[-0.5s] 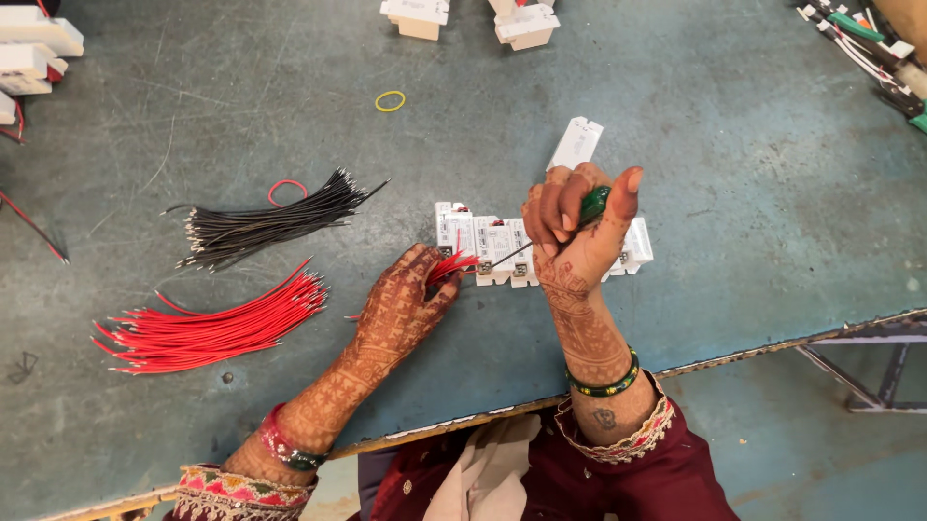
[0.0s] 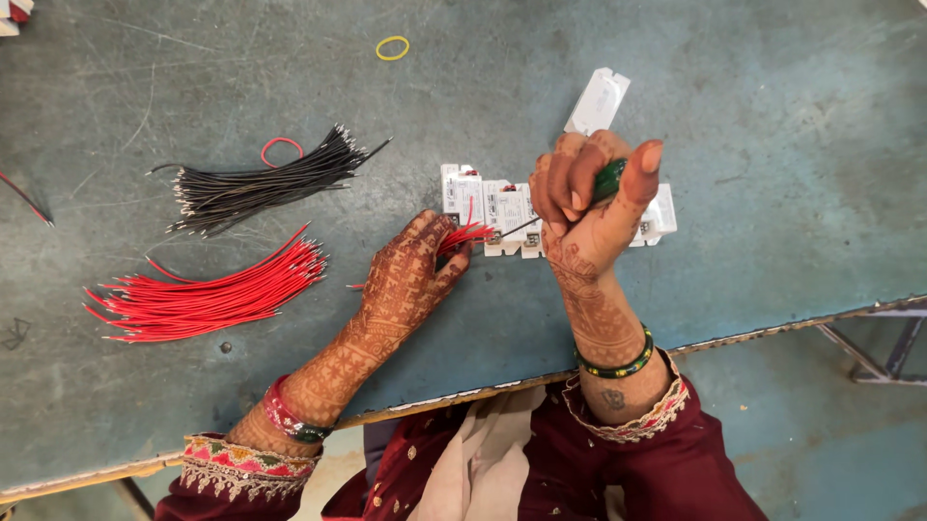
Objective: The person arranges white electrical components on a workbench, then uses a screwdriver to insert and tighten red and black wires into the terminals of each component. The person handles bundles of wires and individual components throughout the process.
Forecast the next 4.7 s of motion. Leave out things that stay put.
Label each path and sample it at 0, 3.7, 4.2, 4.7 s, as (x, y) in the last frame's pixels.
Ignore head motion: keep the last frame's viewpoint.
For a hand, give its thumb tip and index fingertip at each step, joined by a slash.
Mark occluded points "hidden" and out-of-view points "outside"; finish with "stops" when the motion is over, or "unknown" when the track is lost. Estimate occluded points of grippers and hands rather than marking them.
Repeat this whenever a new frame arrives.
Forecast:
green-handled screwdriver: (598, 185) hidden (708, 220) (713, 219)
small bunch of red wires: (450, 239) hidden (566, 260) (556, 228)

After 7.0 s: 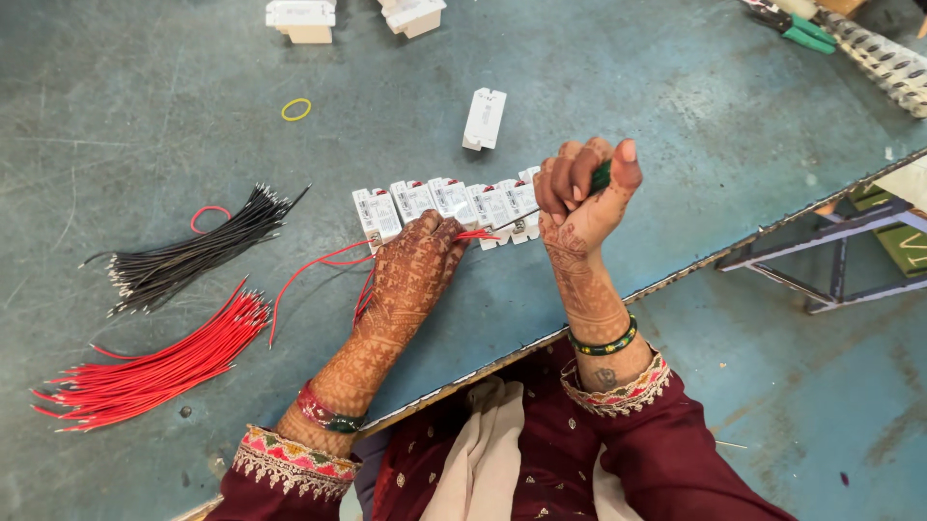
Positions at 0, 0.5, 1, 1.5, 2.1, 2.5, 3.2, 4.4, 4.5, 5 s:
green-handled screwdriver: (591, 181) (577, 161) (565, 177) (661, 196) (662, 185) (648, 179) (646, 173) (657, 181) (670, 195) (642, 188)
small bunch of red wires: (456, 237) (468, 226) (474, 235) (497, 264) (493, 243) (502, 241) (515, 229) (512, 232) (491, 231) (523, 260)
left hand: (462, 248)/(452, 224) (473, 240)/(462, 218) (486, 240)/(473, 224) (493, 277)/(493, 256) (506, 250)/(497, 234) (510, 247)/(502, 236) (526, 237)/(516, 223) (516, 242)/(504, 222) (493, 240)/(482, 229) (527, 265)/(520, 250)
right hand: (636, 147)/(585, 196) (622, 122)/(574, 182) (601, 141)/(563, 195) (719, 160)/(651, 209) (714, 150)/(654, 197) (698, 144)/(641, 190) (698, 139)/(637, 190) (706, 146)/(649, 193) (724, 158)/(661, 207) (691, 153)/(638, 197)

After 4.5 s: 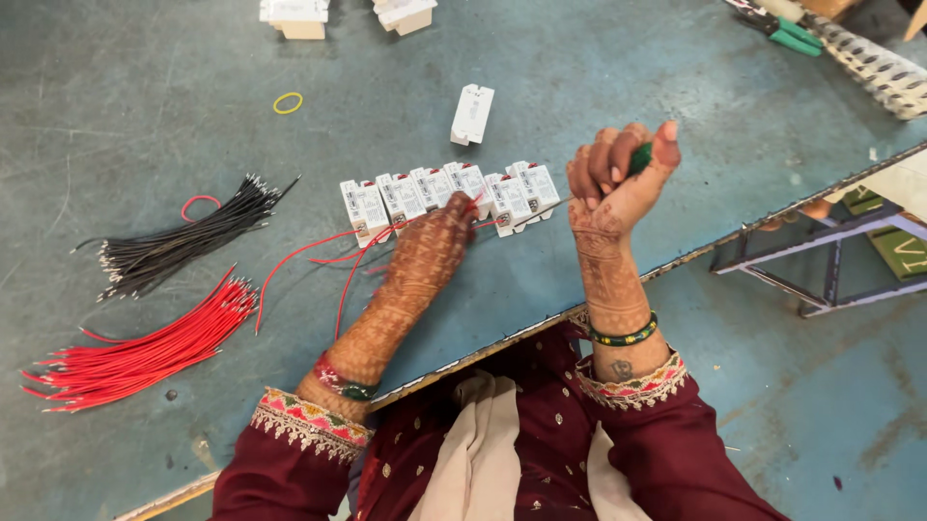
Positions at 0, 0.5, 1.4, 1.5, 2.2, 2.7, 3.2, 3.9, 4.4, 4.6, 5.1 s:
green-handled screwdriver: (632, 164) (605, 157) (660, 146) (655, 142) (641, 134) (665, 167) (814, 278) (631, 224) (620, 223) (612, 225) (608, 232)
small bunch of red wires: (466, 210) (491, 232) (503, 205) (503, 204) (527, 204) (484, 212) (438, 198) (151, 279) (187, 302) (156, 320) (156, 320)
left hand: (469, 218)/(458, 209) (497, 239)/(490, 224) (524, 209)/(515, 194) (522, 213)/(514, 196) (532, 204)/(524, 195) (493, 225)/(498, 207) (459, 212)/(460, 216) (147, 295)/(163, 289) (205, 288)/(194, 270) (213, 245)/(195, 222) (228, 209)/(212, 203)
right hand: (681, 123)/(624, 176) (650, 119)/(602, 167) (713, 111)/(654, 156) (708, 107)/(650, 152) (680, 96)/(635, 148) (721, 133)/(657, 177) (899, 261)/(799, 287) (656, 176)/(643, 224) (647, 177)/(632, 224) (642, 180)/(626, 224) (636, 186)/(620, 226)

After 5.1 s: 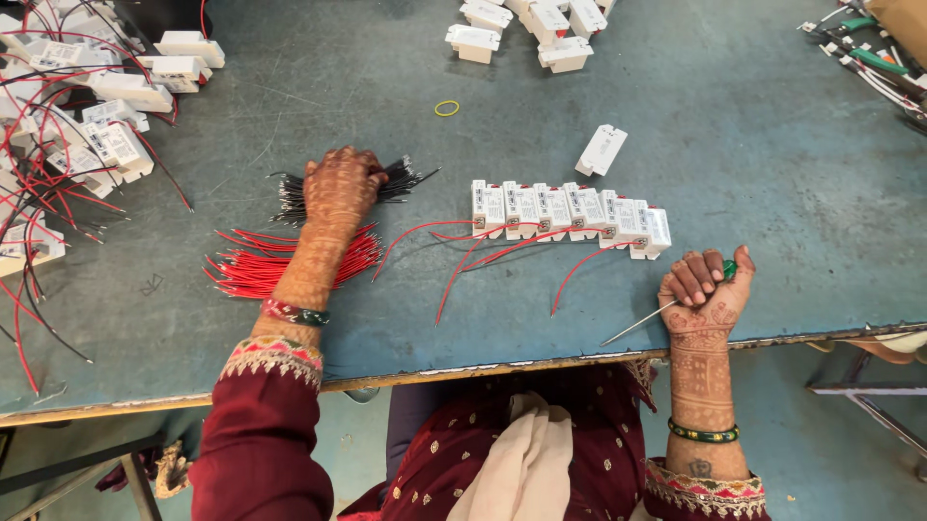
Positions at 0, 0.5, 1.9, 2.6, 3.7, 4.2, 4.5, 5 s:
green-handled screwdriver: (705, 282) (688, 276) (553, 120) (547, 128) (549, 133) (540, 135) (551, 135) (549, 133)
small bunch of black wires: (355, 188) (274, 110) (425, 174) (438, 180) stops
left hand: (387, 176)/(376, 169) (278, 107)/(280, 104) (439, 192)/(437, 177) (452, 196)/(455, 183) (455, 195)/(453, 175) stops
right hand: (746, 246)/(720, 279) (727, 239)/(700, 272) (590, 85)/(549, 138) (583, 96)/(544, 144) (586, 103)/(544, 151) (576, 103)/(539, 151) (591, 104)/(548, 153) (589, 100)/(548, 149)

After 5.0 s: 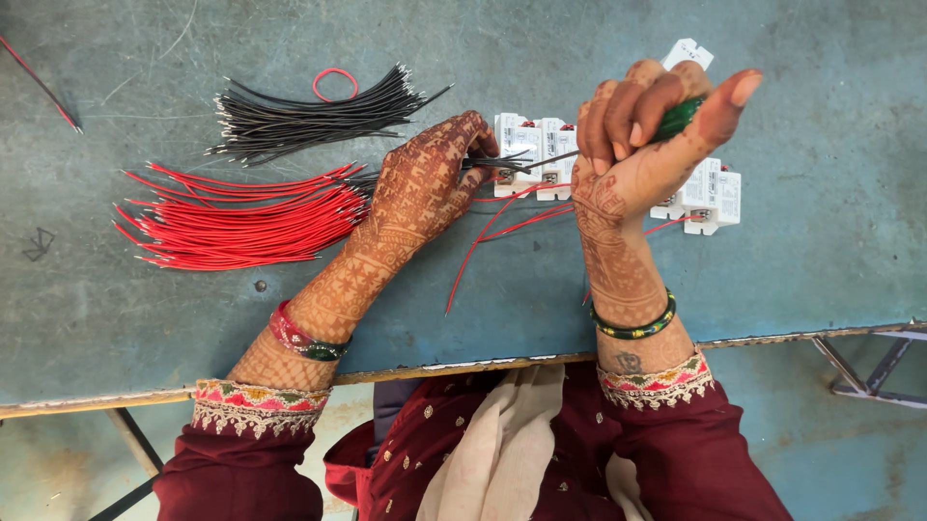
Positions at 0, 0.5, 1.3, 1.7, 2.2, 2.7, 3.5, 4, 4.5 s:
green-handled screwdriver: (662, 124) (642, 121) (653, 131) (657, 134) (671, 153) (741, 99) (724, 92) stops
small bunch of black wires: (469, 162) (474, 162) (477, 157) (467, 159) (432, 91) (519, 161) (499, 174) stops
white electrical module: (517, 152) (517, 152) (517, 152) (517, 152) (517, 110) (521, 100) stops
left hand: (485, 173)/(483, 147) (490, 172)/(486, 145) (495, 165)/(496, 146) (490, 169)/(486, 152) (443, 103)/(445, 84) (535, 173)/(533, 147) (518, 185)/(518, 158) (515, 185)/(513, 158) (516, 183)/(513, 163)
right hand: (762, 90)/(648, 145) (728, 85)/(628, 136) (733, 97)/(633, 155) (733, 101)/(634, 158) (744, 151)/(641, 163) (841, 56)/(721, 121) (815, 52)/(701, 116) (816, 51)/(702, 121) (814, 58)/(698, 124)

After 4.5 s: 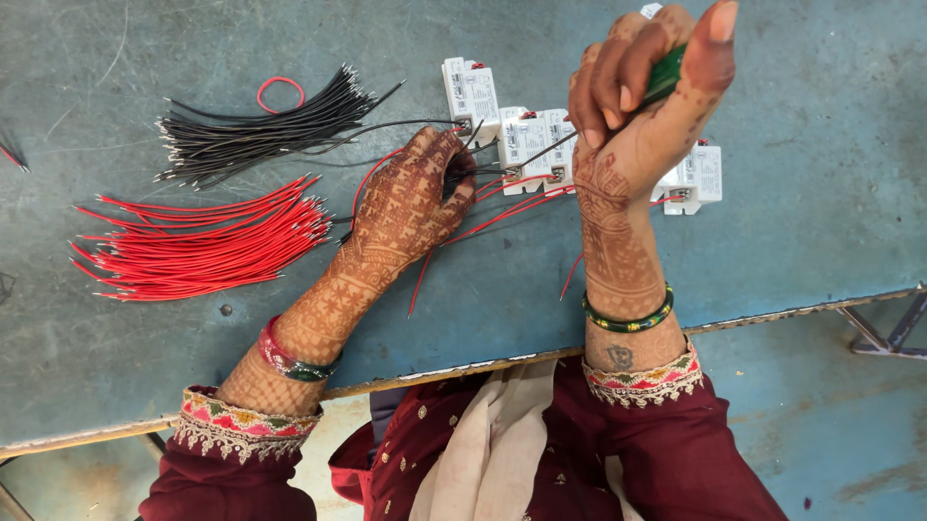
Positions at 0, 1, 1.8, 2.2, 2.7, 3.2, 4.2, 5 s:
green-handled screwdriver: (653, 82) (639, 84) (628, 78) (622, 68) (659, 71) (702, 81) (690, 56) (715, 74)
small bunch of black wires: (450, 174) (464, 166) (475, 164) (482, 157) (430, 121) (453, 149) (506, 167) (476, 118)
left hand: (469, 185)/(463, 164) (483, 177)/(466, 151) (494, 177)/(472, 149) (497, 172)/(479, 151) (424, 139)/(432, 123) (475, 161)/(470, 145) (523, 179)/(514, 161) (480, 134)/(483, 115)
right hand: (740, 36)/(636, 114) (720, 33)/(627, 116) (697, 28)/(614, 110) (692, 9)/(612, 100) (730, 4)/(643, 104) (796, 40)/(676, 105) outside/(678, 89) (813, 20)/(697, 105)

